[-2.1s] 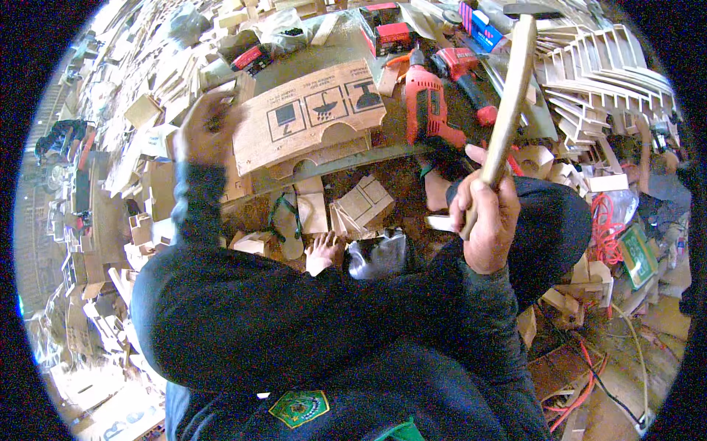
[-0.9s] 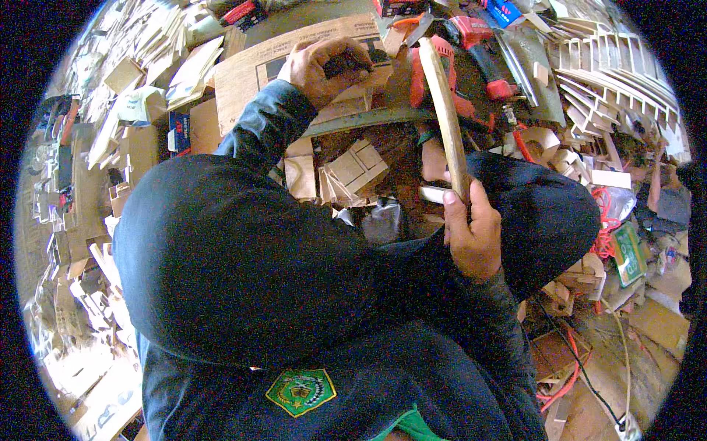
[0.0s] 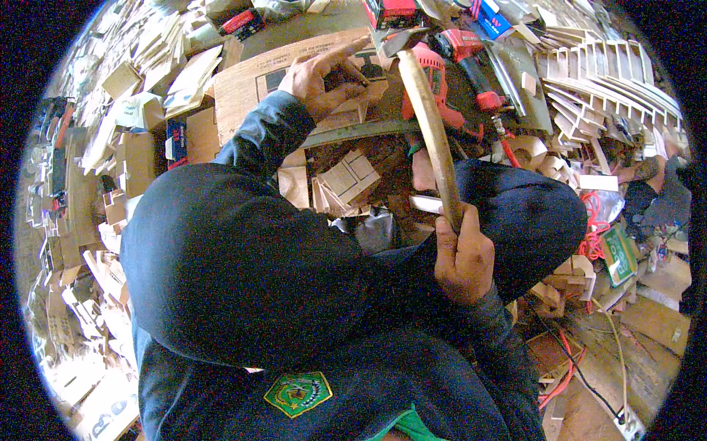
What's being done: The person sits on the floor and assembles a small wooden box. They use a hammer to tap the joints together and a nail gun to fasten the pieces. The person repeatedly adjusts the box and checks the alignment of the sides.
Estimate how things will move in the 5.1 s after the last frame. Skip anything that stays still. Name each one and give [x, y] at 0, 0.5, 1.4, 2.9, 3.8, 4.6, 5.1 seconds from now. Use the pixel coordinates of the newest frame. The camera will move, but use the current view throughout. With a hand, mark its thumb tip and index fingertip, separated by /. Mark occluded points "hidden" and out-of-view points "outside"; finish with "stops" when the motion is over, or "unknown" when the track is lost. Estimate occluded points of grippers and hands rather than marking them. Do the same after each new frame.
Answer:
wooden-handled hammer: [431, 123] [426, 138] [420, 125] [407, 139] [388, 81] hidden hidden
printed plywood panel with notch: [278, 82] [278, 82] [278, 82] [278, 82] [318, 16] [340, 44] [329, 95]
partly built wooden box: [342, 115] [342, 115] [342, 115] [342, 115] [221, 12] [316, 97] [355, 184]
left hand: [358, 92]/[366, 46] [341, 91]/[345, 34] [338, 89]/[349, 41] [345, 84]/[342, 42] outside [233, 6]/[245, 7] [258, 110]/[224, 56]
right hand: [441, 217]/[451, 208] [440, 217]/[447, 212] [448, 198]/[459, 191] [428, 209]/[437, 207] [381, 115]/[399, 100] [443, 79]/[417, 61] [348, 32]/[366, 45]

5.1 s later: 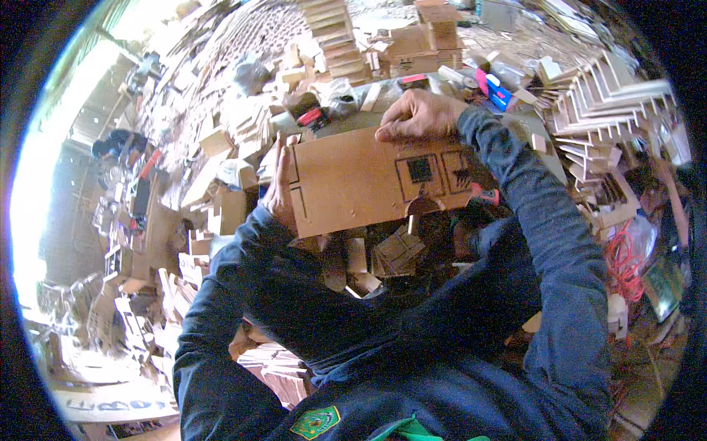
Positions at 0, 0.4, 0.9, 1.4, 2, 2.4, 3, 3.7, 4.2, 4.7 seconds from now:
wooden-handled hammer: hidden hidden [413, 186] [413, 186] [417, 164] [390, 219] [394, 252] [400, 282] [416, 250] [426, 210]
printed plywood panel with notch: [376, 179] [357, 180] [345, 158] [346, 156] [354, 152] [360, 153] [367, 172] [365, 166] [363, 165] [380, 162]
partly built wooden box: [381, 226] [369, 206] [366, 183] [366, 182] [370, 178] [378, 181] [378, 208] [369, 210] [364, 211] [399, 196]
left hand: [329, 187]/[304, 145] [350, 211]/[306, 190] [352, 209]/[309, 165] [353, 206]/[290, 172] [302, 167]/[298, 164] [296, 171]/[312, 176] [298, 189]/[318, 185] [312, 191]/[321, 182] [325, 181]/[316, 168] [391, 188]/[391, 169]
right hand: [379, 137]/[393, 143] [342, 152]/[359, 136] [319, 116]/[322, 111] [418, 117]/[416, 122] [420, 186]/[437, 163] [387, 230]/[388, 233] [399, 265]/[399, 272] [401, 303]/[397, 294] [421, 261]/[420, 267] [428, 221]/[422, 226]

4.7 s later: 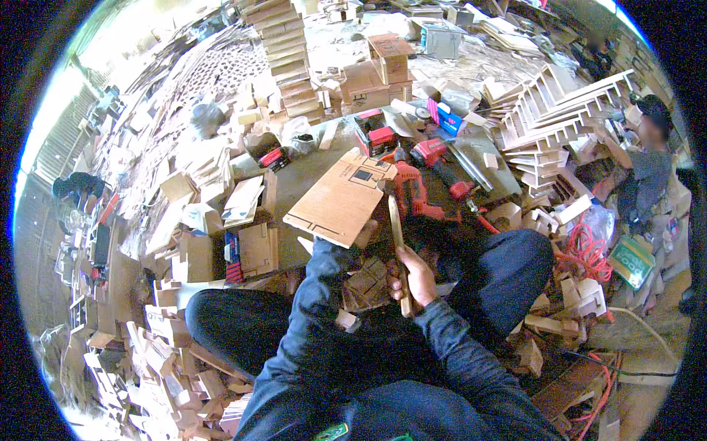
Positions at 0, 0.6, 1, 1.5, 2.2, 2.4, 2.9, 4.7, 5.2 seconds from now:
wooden-handled hammer: [398, 237] [401, 306] [420, 243] [398, 213] [377, 201] [376, 201] [369, 196] [379, 171] [385, 154]
printed plywood panel with notch: [342, 198] [322, 217] [310, 199] [300, 190] [301, 191] [306, 197] [319, 188] [361, 279] [343, 270]
partly built wooden box: [365, 229] [353, 238] [351, 217] stops
left hand: [355, 222]/[353, 204] [331, 242]/[332, 226] [340, 230]/[339, 222] [355, 228]/[332, 205] [343, 203]/[326, 181] [340, 205]/[332, 184] [331, 210]/[327, 183] [350, 249]/[329, 228] [309, 242]/[296, 226]
right hand: [399, 248]/[393, 254] [397, 296]/[391, 308] [422, 255]/[410, 250] [403, 246]/[407, 220] [382, 225]/[379, 213] [380, 226]/[378, 209] [373, 227]/[373, 213] [385, 215]/[392, 202] [380, 197]/[391, 183]

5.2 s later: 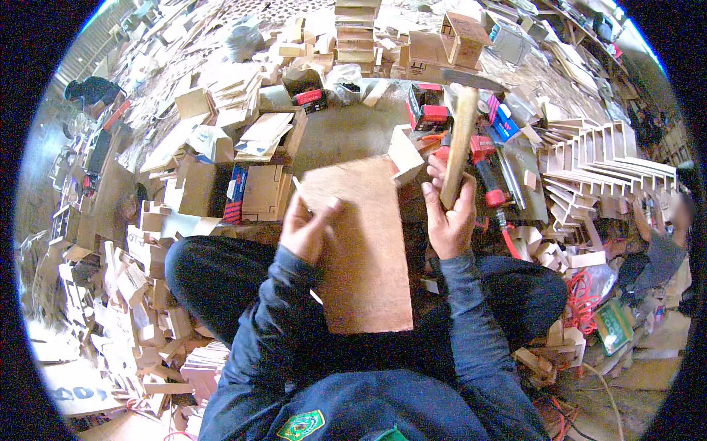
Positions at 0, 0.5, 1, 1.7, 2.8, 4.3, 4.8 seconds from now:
wooden-handled hammer: [460, 141] [446, 177] [428, 174] [365, 110] [390, 225] [407, 250] [406, 252]
printed plywood panel with notch: [359, 245] [305, 192] [285, 209] [292, 232] [318, 259] stops
partly built wooden box: [400, 160] [400, 160] [400, 160] [345, 142] [355, 144] stops
left hand: [331, 204]/[320, 181] [242, 169]/[261, 160] [266, 215]/[282, 211] [291, 241]/[288, 236] [313, 262]/[308, 273] [313, 262]/[310, 275] [310, 261]/[318, 268]
right hand: [427, 181]/[444, 171] [417, 216]/[426, 200] [406, 202]/[423, 187] [363, 136]/[375, 125] [407, 254]/[415, 246] [427, 282]/[432, 270] [424, 281]/[430, 271]

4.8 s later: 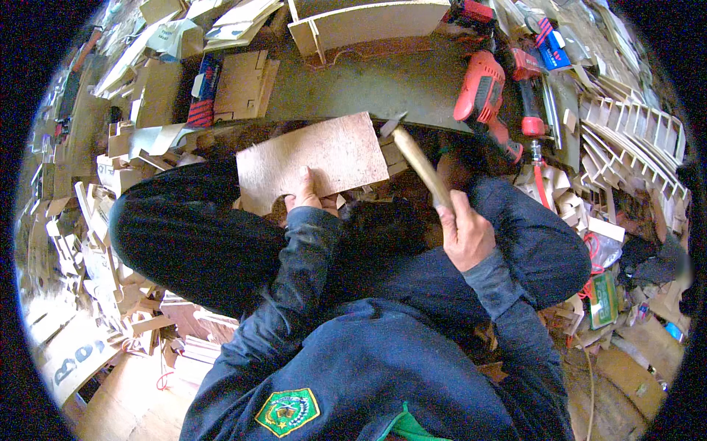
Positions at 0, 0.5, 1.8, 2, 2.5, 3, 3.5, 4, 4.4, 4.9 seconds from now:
wooden-handled hammer: [422, 165] [428, 141] [383, 132] [390, 111] [398, 107] [362, 110] [363, 84] [376, 108] [370, 107] [331, 134]
printed plywood panel with notch: [313, 162] [364, 177] [369, 190] [366, 194] [352, 191] [350, 186] [356, 189] stops
left hand: [299, 166]/[308, 174] [327, 154]/[332, 162] [342, 168]/[336, 176] [342, 177]/[338, 180] [336, 175]/[326, 198] [336, 172]/[324, 195] [337, 181]/[329, 194] [331, 172]/[326, 174] [328, 172]/[324, 179] [330, 169]/[326, 171]
right hand: [441, 206]/[450, 194] [448, 182]/[452, 169] [407, 155]/[409, 141] [413, 150]/[416, 137] [420, 146]/[426, 133] [398, 128]/[373, 102] [406, 108]/[380, 76] [406, 153]/[391, 116] [405, 151]/[391, 116] [384, 161]/[351, 131]

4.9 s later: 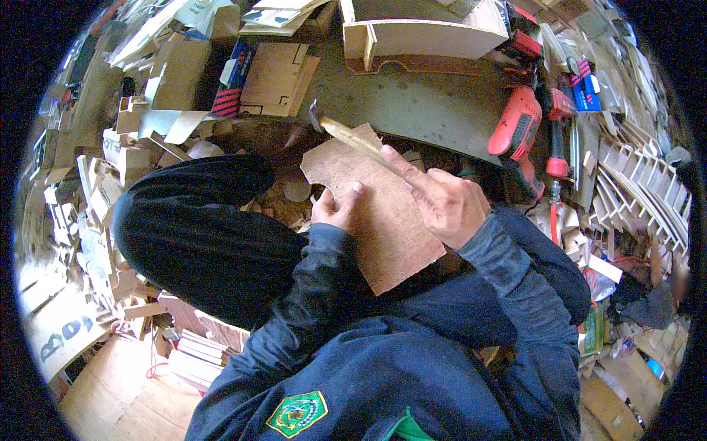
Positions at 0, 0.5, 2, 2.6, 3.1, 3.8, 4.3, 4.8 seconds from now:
wooden-handled hammer: [365, 147] [368, 125] [427, 108] [441, 159] stops
printed plywood panel with notch: [378, 209] [378, 210] [379, 206] [424, 180] [451, 66] [374, 44] [421, 55] outside
left hand: [358, 183]/[350, 182] [359, 183]/[349, 195] [351, 182]/[349, 176] [429, 95]/[440, 117] [490, 71]/[483, 83] [446, 87]/[445, 89] [438, 86]/[437, 80] outside
right hand: [419, 186]/[391, 152] [415, 179]/[399, 134] [456, 158]/[455, 125] [581, 119]/[572, 88] unknown

